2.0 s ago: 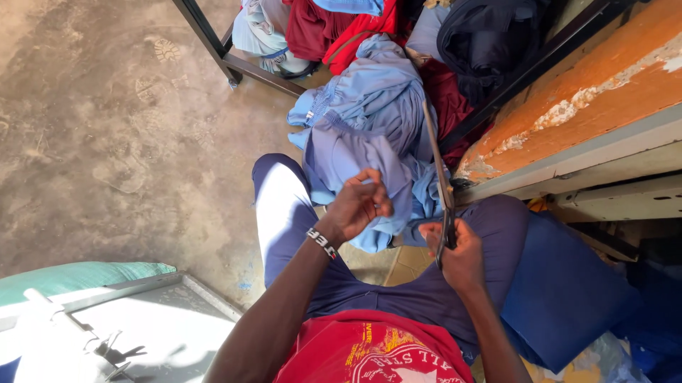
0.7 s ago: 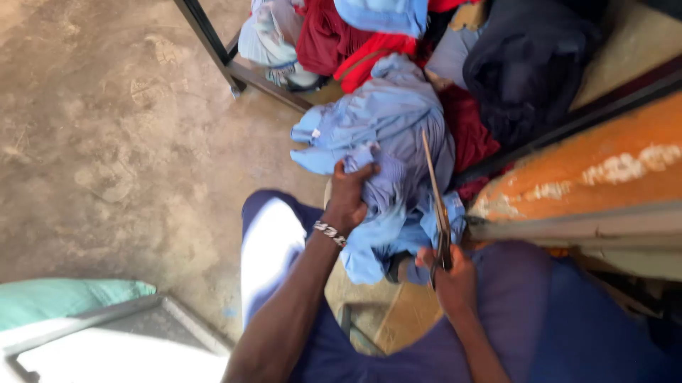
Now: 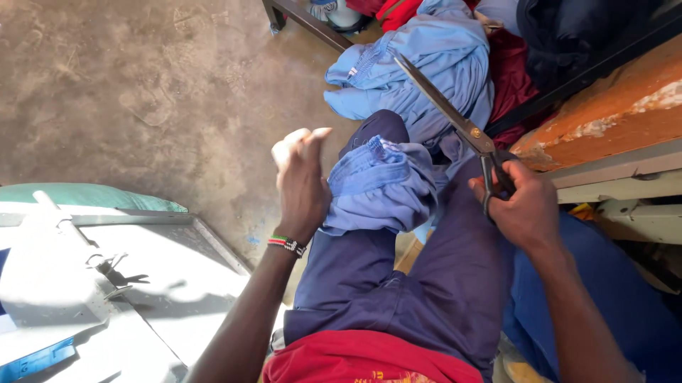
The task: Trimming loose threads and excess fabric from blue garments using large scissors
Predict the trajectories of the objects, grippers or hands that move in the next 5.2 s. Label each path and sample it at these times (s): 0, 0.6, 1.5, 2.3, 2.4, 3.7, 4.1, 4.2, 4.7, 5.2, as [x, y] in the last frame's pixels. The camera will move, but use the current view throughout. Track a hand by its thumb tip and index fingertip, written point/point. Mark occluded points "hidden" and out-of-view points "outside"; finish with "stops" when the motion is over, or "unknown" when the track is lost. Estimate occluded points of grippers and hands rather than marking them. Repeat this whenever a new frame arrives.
large black-handled scissors: [472, 135] [464, 157] [470, 178] [469, 178] [470, 179] [486, 179] [476, 171] [473, 169] [466, 165] [489, 137]
periwinkle blue garment with elastic edging: [382, 189] [376, 176] [374, 187] [376, 186] [376, 185] [375, 187] [375, 188] [375, 189] [372, 190] [354, 173]
left hand: [325, 173]/[331, 142] [358, 169]/[369, 150] [368, 170]/[374, 158] [375, 165]/[380, 159] [370, 156]/[377, 150] [366, 152]/[367, 154] [366, 151]/[371, 141] [365, 154]/[373, 138] [365, 155]/[374, 141] [264, 150]/[252, 100]
right hand: [474, 185]/[495, 187] [480, 207]/[503, 204] [496, 225]/[517, 213] [494, 227]/[517, 215] [495, 227]/[517, 215] [513, 234]/[549, 226] [507, 230]/[548, 215] [504, 227]/[546, 208] [499, 220]/[545, 196] [508, 198]/[546, 191]

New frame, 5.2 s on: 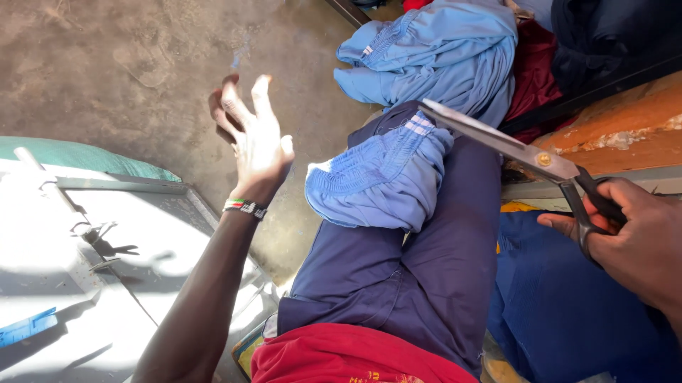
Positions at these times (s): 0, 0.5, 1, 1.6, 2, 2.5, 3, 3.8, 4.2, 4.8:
large black-handled scissors: [536, 156] [389, 118] [527, 108] [496, 168] [484, 189] [479, 188] [556, 113] [598, 120] [528, 168] [490, 202]
periwinkle blue garment with elastic edging: [382, 178] [391, 193] [434, 193] [441, 211] [435, 199] [436, 200] [448, 212] [471, 220] [455, 214] [440, 206]
left hand: [287, 142]/[281, 86] [376, 203]/[382, 181] [440, 201]/[448, 189] [459, 168]/[458, 161] [451, 161]/[446, 159] [457, 166]/[451, 163] [483, 192]/[495, 189] [493, 206]/[497, 201] [480, 181]/[479, 176] [471, 173]/[466, 171]
right hand: [548, 225]/[594, 224] [401, 192]/[418, 174] [481, 196]/[507, 193] [473, 226]/[502, 226] [460, 251]/[502, 242] [454, 247]/[496, 241] [496, 186]/[513, 184] [515, 181]/[541, 189] [477, 230]/[507, 224] [462, 263]/[507, 254]

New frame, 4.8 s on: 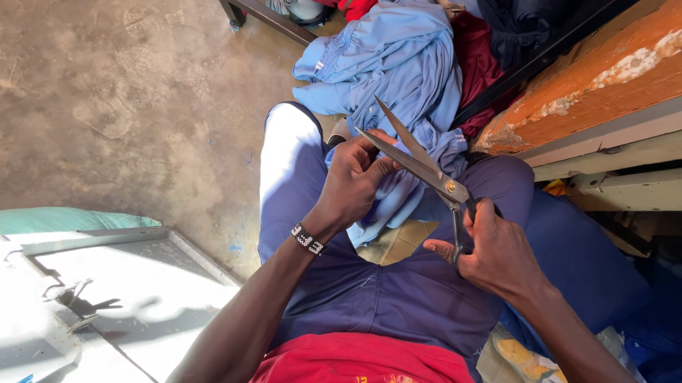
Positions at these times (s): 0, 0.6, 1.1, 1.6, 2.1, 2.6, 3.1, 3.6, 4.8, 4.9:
large black-handled scissors: [444, 183] [468, 124] [536, 118] [573, 107] [581, 112] [516, 154] [560, 230] hidden [418, 85] [411, 93]
periwinkle blue garment with elastic edging: [394, 197] [399, 187] [440, 202] [456, 185] [450, 182] [440, 175] [444, 167] [441, 169] [377, 202] [380, 206]
left hand: [409, 160]/[406, 159] [454, 261]/[444, 263] [387, 185]/[375, 168] [407, 230]/[422, 214] [387, 210]/[397, 210] [406, 189]/[415, 190] [429, 192]/[436, 188] [411, 187]/[420, 175] [341, 180]/[328, 196] [346, 183]/[331, 191]
right hand: [431, 247]/[471, 229] [458, 174]/[456, 198] [496, 186]/[491, 167] [530, 163]/[516, 157] [526, 168]/[524, 167] [515, 230]/[545, 207] [649, 233]/[639, 262] unknown

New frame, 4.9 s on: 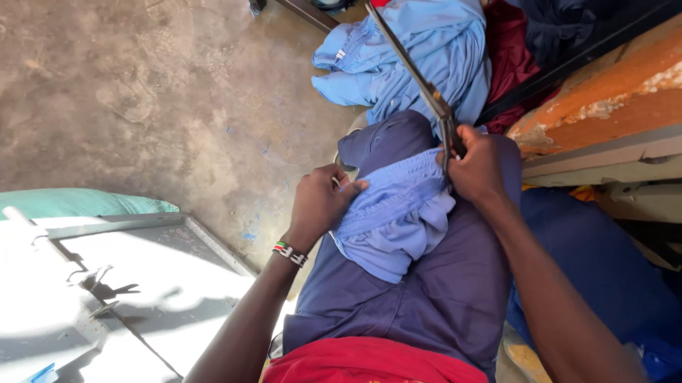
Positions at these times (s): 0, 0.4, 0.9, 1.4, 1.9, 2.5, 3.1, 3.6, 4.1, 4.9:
large black-handled scissors: [433, 96] [406, 105] [412, 109] [451, 165] [484, 143] [483, 165] [487, 167] [487, 181] [507, 167] [514, 171]
left hand: [361, 187]/[344, 194] [372, 188]/[365, 173] [351, 165]/[354, 169] [344, 162]/[345, 165] [325, 153]/[305, 128] [372, 148]/[378, 146] [381, 167]/[384, 168] [378, 157]/[378, 157] [335, 136]/[342, 132] [392, 150]/[400, 147]
right hand: [439, 154]/[444, 149] [423, 157]/[425, 153] [434, 162]/[456, 150] [498, 222]/[542, 191] [516, 206]/[560, 185] [502, 225]/[545, 215] [507, 230]/[551, 217] [520, 248]/[565, 226] [530, 234]/[574, 220] [529, 232]/[577, 227]

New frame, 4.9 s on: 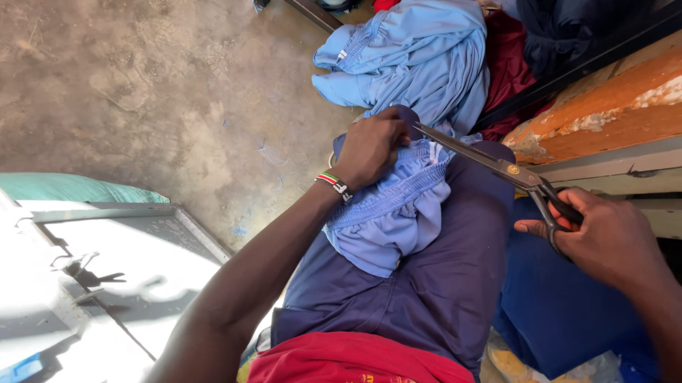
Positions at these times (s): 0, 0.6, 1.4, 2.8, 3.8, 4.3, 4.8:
large black-handled scissors: [509, 170] [392, 111] [590, 79] [485, 212] [516, 245] [533, 243] [537, 242]
periwinkle blue garment with elastic edging: [392, 207] [381, 205] [410, 107] [421, 155] [441, 166] [442, 166] [447, 157]
left hand: [391, 145]/[398, 142] [320, 188]/[325, 193] [293, 27]/outside [394, 205]/[403, 181] [403, 199]/[400, 191] [349, 152]/[356, 148] [454, 204]/[437, 190]
right hand: [522, 231]/[568, 227] [410, 161]/[440, 151] [515, 160]/[556, 150] [483, 267]/[517, 254] [524, 311]/[562, 306] [543, 312]/[579, 301] [540, 309]/[584, 304]

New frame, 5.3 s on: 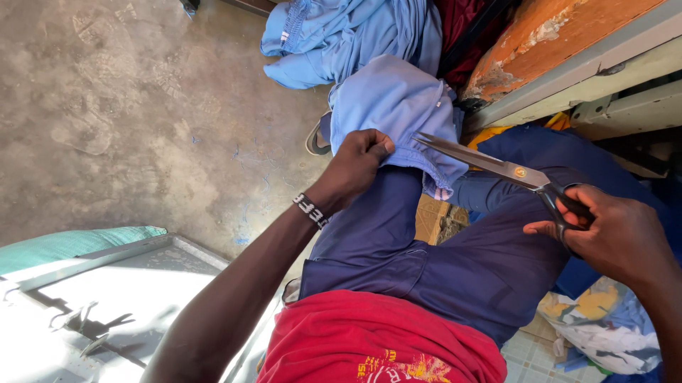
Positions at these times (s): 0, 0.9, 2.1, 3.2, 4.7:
large black-handled scissors: [514, 172] [513, 184] [512, 191] [508, 184] [508, 192]
left hand: [390, 148]/[393, 157] [389, 163]/[392, 156] [388, 166]/[398, 158] [346, 142]/[320, 153] [386, 153]/[392, 152]
right hand: [534, 237]/[572, 221] [535, 245]/[572, 232] [534, 254]/[572, 236] [520, 247]/[560, 234] [530, 256]/[573, 238]

